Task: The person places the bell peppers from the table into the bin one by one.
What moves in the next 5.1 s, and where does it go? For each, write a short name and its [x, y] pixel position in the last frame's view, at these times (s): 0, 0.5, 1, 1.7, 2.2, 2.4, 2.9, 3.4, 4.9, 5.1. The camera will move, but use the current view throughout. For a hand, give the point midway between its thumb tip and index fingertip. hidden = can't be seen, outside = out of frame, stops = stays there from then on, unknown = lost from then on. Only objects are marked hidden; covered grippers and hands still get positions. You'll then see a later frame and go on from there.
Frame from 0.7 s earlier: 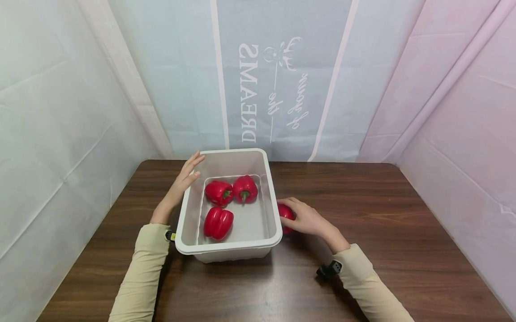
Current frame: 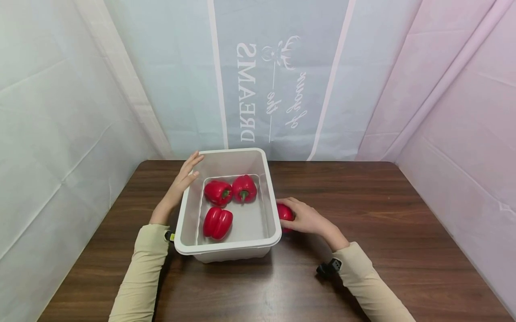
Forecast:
red bell pepper: [285, 216] [284, 215] [286, 213] [287, 209] [289, 206] [289, 204] [291, 201] hidden [289, 184] [288, 182]
right hand: [279, 214] [279, 214] [282, 212] [284, 208] [286, 204] [287, 203] [289, 199] unknown

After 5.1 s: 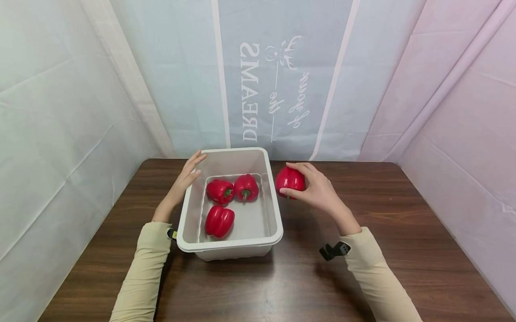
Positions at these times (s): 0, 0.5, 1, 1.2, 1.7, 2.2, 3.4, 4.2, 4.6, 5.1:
red bell pepper: [290, 182] [290, 178] [289, 174] [288, 173] [285, 170] [281, 168] [271, 170] [263, 175] [261, 177] [259, 179]
right hand: [289, 178] [288, 174] [288, 171] [287, 169] [284, 166] [280, 165] [268, 168] [259, 173] [257, 175] [254, 178]

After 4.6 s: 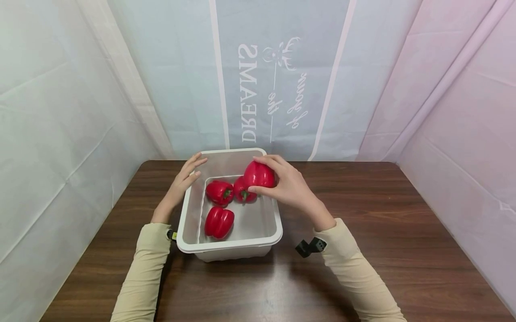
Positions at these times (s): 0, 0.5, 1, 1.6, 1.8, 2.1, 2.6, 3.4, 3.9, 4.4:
red bell pepper: [260, 177] [258, 179] [257, 180] [256, 181] [256, 182] [253, 186] [251, 210] stops

